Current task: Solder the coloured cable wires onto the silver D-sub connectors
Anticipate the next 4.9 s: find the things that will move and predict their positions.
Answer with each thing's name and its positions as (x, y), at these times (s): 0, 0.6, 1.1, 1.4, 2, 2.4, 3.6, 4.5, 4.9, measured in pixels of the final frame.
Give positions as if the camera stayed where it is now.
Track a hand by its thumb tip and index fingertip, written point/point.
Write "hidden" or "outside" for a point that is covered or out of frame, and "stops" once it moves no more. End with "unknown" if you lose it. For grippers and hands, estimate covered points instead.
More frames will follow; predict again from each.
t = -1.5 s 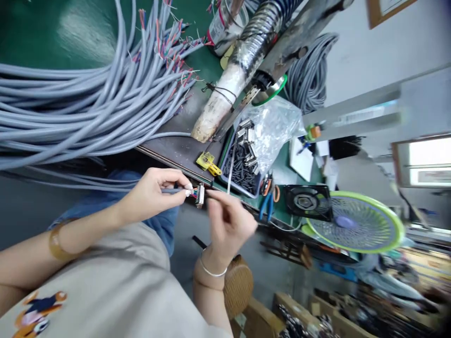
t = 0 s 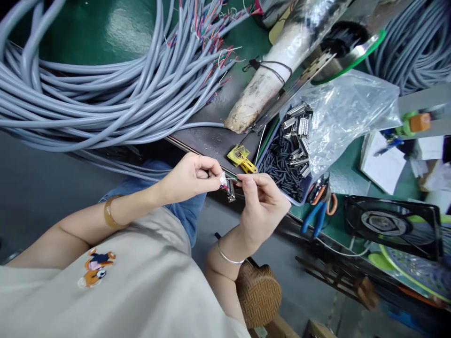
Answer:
silver D-sub connector: (230, 191) (227, 191) (236, 177) (234, 170) (234, 168) (228, 163) (237, 145) (239, 143) (241, 143)
grey cable with coloured wires: (211, 177) (210, 178) (215, 174) (212, 171) (212, 170) (208, 168) (216, 150) stops
thin silver solder wire: (259, 147) (254, 148) (272, 150) hidden hidden hidden (264, 137) hidden hidden
left hand: (227, 185)/(221, 186) (222, 186)/(217, 187) (234, 179)/(225, 175) (231, 181)/(216, 176) (234, 179)/(219, 176) (224, 175)/(216, 176) (230, 149)/(225, 152) (233, 148)/(225, 152) (233, 145)/(229, 152)
right hand: (245, 177)/(237, 179) (239, 171)/(227, 179) (236, 184)/(245, 170) (236, 177)/(234, 167) (237, 176)/(236, 169) (251, 180)/(254, 163) (239, 160)/(241, 163) (238, 153)/(240, 154) (240, 154)/(243, 156)

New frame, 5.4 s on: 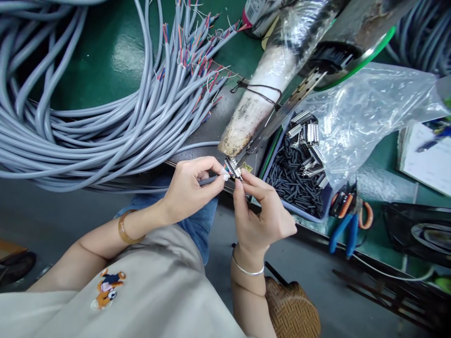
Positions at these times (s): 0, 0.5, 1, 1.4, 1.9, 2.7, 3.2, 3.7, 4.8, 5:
silver D-sub connector: (233, 169) (224, 178) (232, 168) (236, 163) (233, 168) (233, 189) (231, 194) (229, 192) hidden hidden
grey cable with coloured wires: (212, 179) (205, 189) (209, 177) (212, 173) (212, 176) (205, 198) (204, 194) (202, 196) hidden hidden
thin silver solder wire: hidden hidden hidden hidden hidden (267, 166) (259, 173) (262, 176) (292, 199) (301, 206)
left hand: (225, 176)/(224, 180) (219, 190)/(211, 189) (225, 177)/(217, 178) (227, 170)/(223, 173) (225, 175)/(223, 177) (222, 199)/(215, 194) (226, 198)/(218, 193) (222, 204)/(212, 194) (189, 121)/(199, 115) (211, 194)/(221, 178)
right hand: (234, 182)/(236, 187) (232, 191)/(234, 194) (241, 187)/(242, 185) (238, 176)/(238, 176) (234, 184)/(234, 186) (237, 214)/(241, 223) (230, 202)/(233, 209) (229, 202)/(233, 211) unknown

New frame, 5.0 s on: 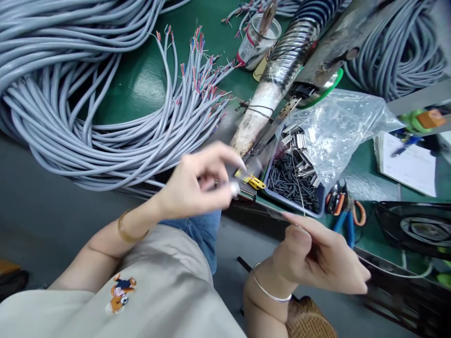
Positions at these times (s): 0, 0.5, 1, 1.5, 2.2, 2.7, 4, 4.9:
grey cable with coloured wires: hidden (187, 194) (230, 189) (223, 188) (222, 185) (223, 190) (224, 196) (251, 206)
thin silver solder wire: (300, 188) (288, 172) (268, 165) (261, 165) (259, 165) hidden (261, 169) (276, 169)
left hand: (229, 185)/(236, 172) (197, 198)/(196, 192) (240, 195)/(234, 191) (243, 186)/(228, 195) (238, 184)/(224, 192) (241, 189)/(228, 198) (241, 196)/(228, 203) (250, 201)/(245, 210)
right hand: (291, 225)/(289, 213) (307, 214)/(296, 203) (244, 190)/(241, 189) (233, 187)/(232, 190) (238, 185)/(234, 183) (237, 188)/(233, 186) (235, 193)/(233, 195) (259, 203)/(260, 207)

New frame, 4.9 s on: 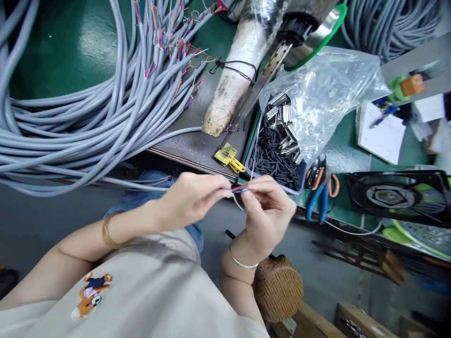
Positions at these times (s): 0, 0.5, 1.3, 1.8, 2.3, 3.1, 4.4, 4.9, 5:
grey cable with coloured wires: (228, 192) (199, 179) (201, 186) (202, 187) (201, 189) (200, 186) (192, 174) (154, 190) (156, 188)
thin silver solder wire: (256, 148) (234, 144) (232, 146) (233, 147) (233, 148) (233, 148) (238, 152) stops
left hand: (227, 187)/(222, 197) (215, 188)/(205, 185) (217, 191)/(207, 192) (214, 192)/(207, 194) (211, 194)/(205, 198) (211, 183)/(211, 191) (197, 175)/(187, 181) (154, 187)/(151, 192) (155, 186)/(153, 192)
right hand: (237, 188)/(238, 192) (211, 176)/(211, 180) (211, 179)/(213, 180) (211, 180)/(212, 182) (209, 183)/(210, 183) (213, 178)/(214, 184) (243, 175)/(246, 176) (235, 179)/(234, 178) (231, 182)/(229, 183)

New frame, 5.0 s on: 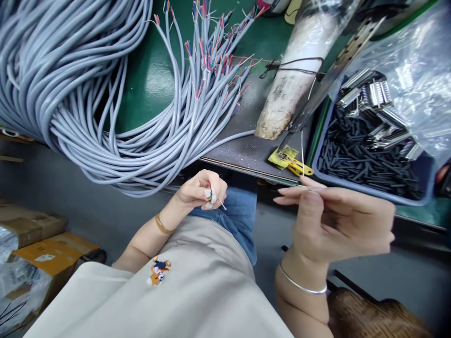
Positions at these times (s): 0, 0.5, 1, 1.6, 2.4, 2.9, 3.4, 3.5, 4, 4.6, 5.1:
grey cable with coloured wires: (211, 194) (242, 178) (246, 178) (237, 174) (247, 184) (236, 210) (236, 207) (237, 203) (274, 292) (238, 176) (258, 179)
silver D-sub connector: hidden hidden hidden hidden hidden hidden hidden hidden hidden (403, 141) (318, 178)
thin silver solder wire: (302, 153) (314, 156) (302, 157) (308, 162) (305, 159) (315, 170) (303, 169) (305, 166) (362, 179) (346, 155) (331, 133)
left hand: (212, 193)/(206, 197) (255, 175)/(240, 180) (263, 175)/(243, 180) (250, 172)/(236, 175) (263, 187)/(261, 191) (237, 210)/(246, 211) (240, 207)/(248, 209) (243, 203)/(248, 205) (292, 306)/(292, 337) (250, 178)/(239, 179) (279, 181)/(255, 177)
right hand: (296, 189)/(293, 190) (287, 195)/(281, 186) (258, 197)/(252, 180) (275, 197)/(278, 195) (273, 196)/(277, 197) (296, 208)/(294, 204) (244, 208)/(243, 203) (253, 204)/(251, 206) (381, 187)/(383, 182) (399, 138)/(392, 145) (337, 183)/(351, 198)

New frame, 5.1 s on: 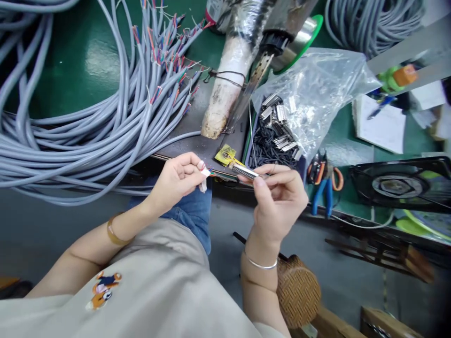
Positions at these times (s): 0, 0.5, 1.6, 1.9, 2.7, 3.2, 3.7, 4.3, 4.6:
grey cable with coloured wires: (203, 174) (202, 169) (203, 160) stops
silver D-sub connector: (245, 172) (224, 171) (224, 157) (224, 155) (225, 153) (222, 157) (222, 155) stops
thin silver solder wire: (252, 136) (241, 141) stops
left hand: (218, 175)/(202, 173) (215, 169)/(205, 171) (217, 161)/(212, 164) (215, 160)/(211, 163) (215, 158)/(213, 162) (217, 162)/(209, 162) (216, 160)/(207, 159) stops
right hand: (255, 175)/(263, 186) (231, 174)/(235, 183) (223, 172)/(224, 175) (224, 170)/(224, 172) (224, 169)/(224, 170) stops

